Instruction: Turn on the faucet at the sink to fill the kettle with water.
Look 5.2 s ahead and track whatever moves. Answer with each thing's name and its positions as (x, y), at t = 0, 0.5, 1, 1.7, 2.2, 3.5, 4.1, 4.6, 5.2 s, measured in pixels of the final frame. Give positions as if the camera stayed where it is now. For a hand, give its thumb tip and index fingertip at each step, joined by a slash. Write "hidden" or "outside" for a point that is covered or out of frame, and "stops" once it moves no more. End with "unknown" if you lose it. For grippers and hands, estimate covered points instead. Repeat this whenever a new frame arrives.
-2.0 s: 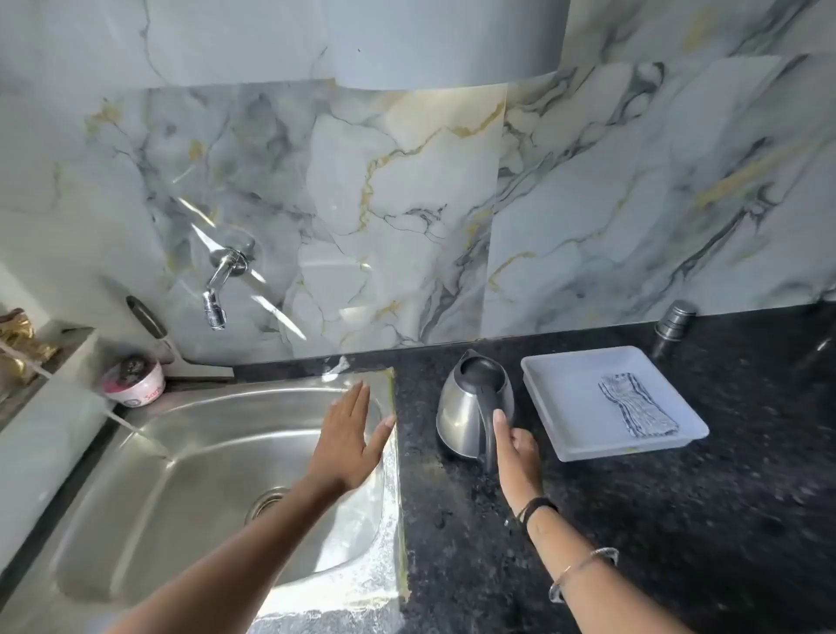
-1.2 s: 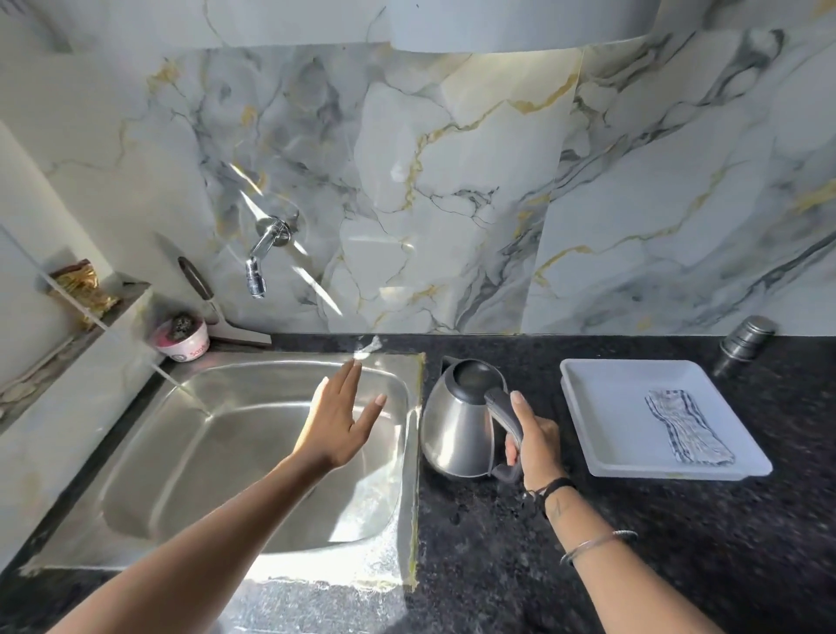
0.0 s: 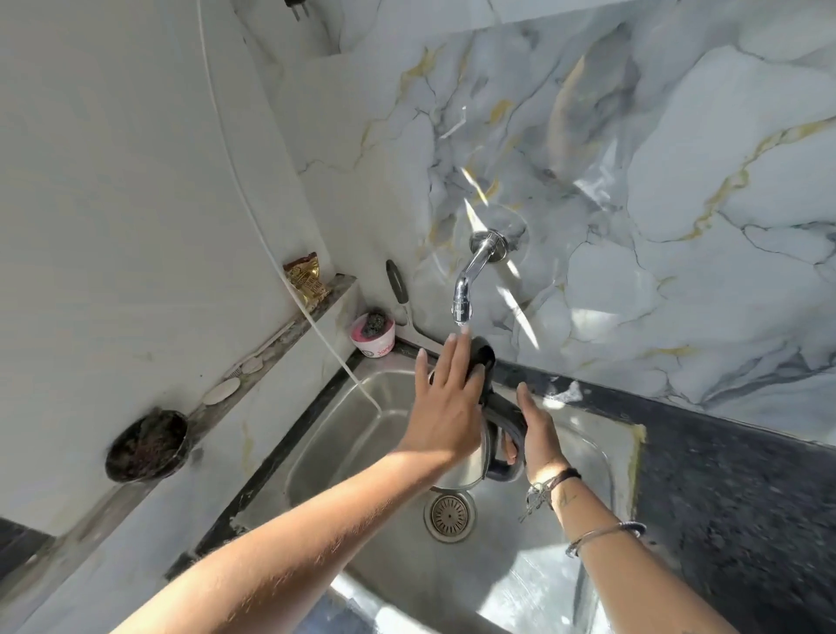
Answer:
steel electric kettle with black lid and handle: (466, 429) (460, 409) (452, 391) (451, 384) (459, 386) (467, 391) (465, 398) stops
left hand: (469, 408)/(478, 369) (483, 347)/(475, 309) (474, 299)/(458, 296) (471, 311)/(460, 305) (464, 310)/(459, 291) (412, 329)/(401, 305) (486, 329)/(421, 284) (485, 325)/(424, 276) (481, 325)/(425, 271)
right hand: (513, 382)/(487, 397) (529, 375)/(483, 389) (522, 359)/(489, 363) (521, 350)/(490, 363) (528, 347)/(501, 377) (537, 344)/(508, 373) (533, 349)/(498, 374) (534, 350)/(502, 382) (528, 347)/(496, 386)

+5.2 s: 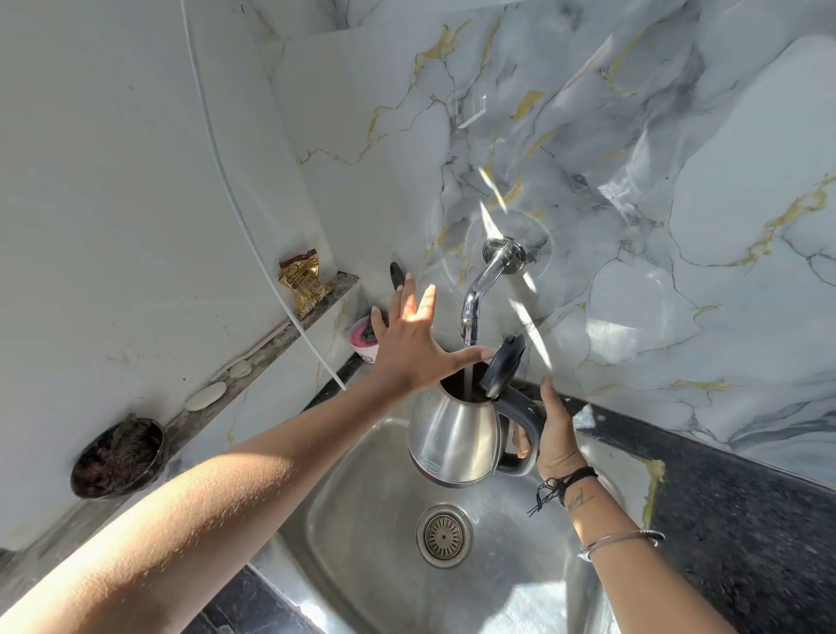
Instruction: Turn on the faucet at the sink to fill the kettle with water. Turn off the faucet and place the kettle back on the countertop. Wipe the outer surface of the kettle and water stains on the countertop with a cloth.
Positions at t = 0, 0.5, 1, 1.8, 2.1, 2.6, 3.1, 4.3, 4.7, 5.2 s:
steel electric kettle with black lid and handle: (462, 425) (467, 424) (465, 424) (468, 426) (468, 414) (471, 417) (500, 444) outside outside outside
left hand: (491, 351)/(431, 282) (493, 350)/(439, 285) (491, 348)/(458, 312) (475, 328)/(490, 322) (487, 326)/(491, 330) (518, 328)/(467, 327) (531, 420)/(504, 335) outside/(810, 614) outside/(796, 605) outside
right hand: (542, 375)/(502, 413) (549, 380)/(511, 411) (550, 378)/(516, 421) (548, 380)/(516, 416) (549, 371)/(517, 419) (553, 374)/(522, 420) (589, 396)/(558, 433) outside outside outside

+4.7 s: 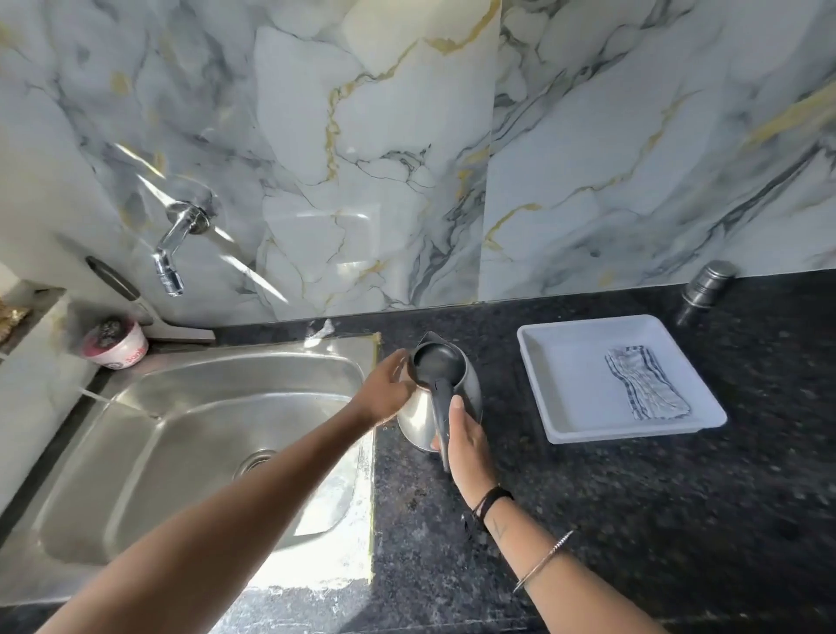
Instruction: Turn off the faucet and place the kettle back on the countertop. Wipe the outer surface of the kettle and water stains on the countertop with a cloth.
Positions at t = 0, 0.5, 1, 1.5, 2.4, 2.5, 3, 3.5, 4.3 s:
steel electric kettle with black lid and handle: (439, 392) (450, 398) (443, 403) (435, 410) (427, 407) stops
blue and white checkered cloth: (647, 383) (657, 376) (646, 364) (635, 361) (466, 398) (466, 388) (464, 366) (463, 422) (513, 420)
left hand: (413, 387)/(406, 355) (479, 400)/(435, 337) (435, 428)/(425, 336) (426, 416)/(422, 353) (438, 402)/(436, 358) (438, 399)/(438, 356) (445, 401)/(438, 358) (444, 382)/(436, 350) (423, 430)/(458, 374)
right hand: (453, 398)/(430, 425) (601, 384)/(622, 358) (639, 382)/(635, 375) (640, 364)/(625, 338) (455, 406)/(473, 391) (459, 394)/(473, 378) (479, 356)/(459, 360) (444, 414)/(465, 426) (540, 398)/(516, 389)

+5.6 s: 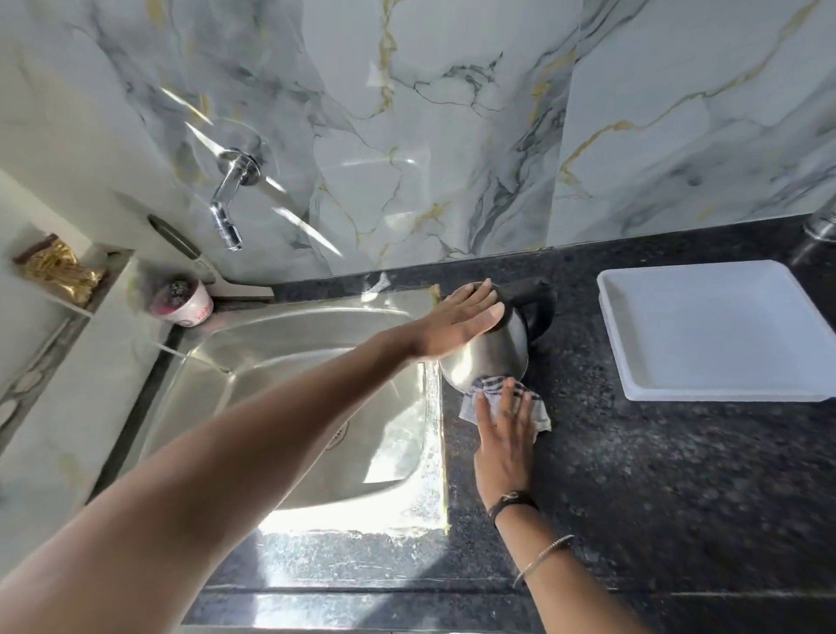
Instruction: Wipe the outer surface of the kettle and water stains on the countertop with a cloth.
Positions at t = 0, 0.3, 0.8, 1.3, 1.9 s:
blue and white checkered cloth: (504, 404) (561, 379) (517, 376) (426, 378) (517, 359)
left hand: (494, 313)/(490, 290) (495, 310)/(489, 290) (508, 312)/(495, 288) (508, 291)/(503, 280) (519, 307)/(501, 288)
right hand: (499, 445)/(482, 399) (557, 396)/(582, 362) (522, 377)/(528, 351) (441, 370)/(441, 383) (499, 386)/(516, 359)

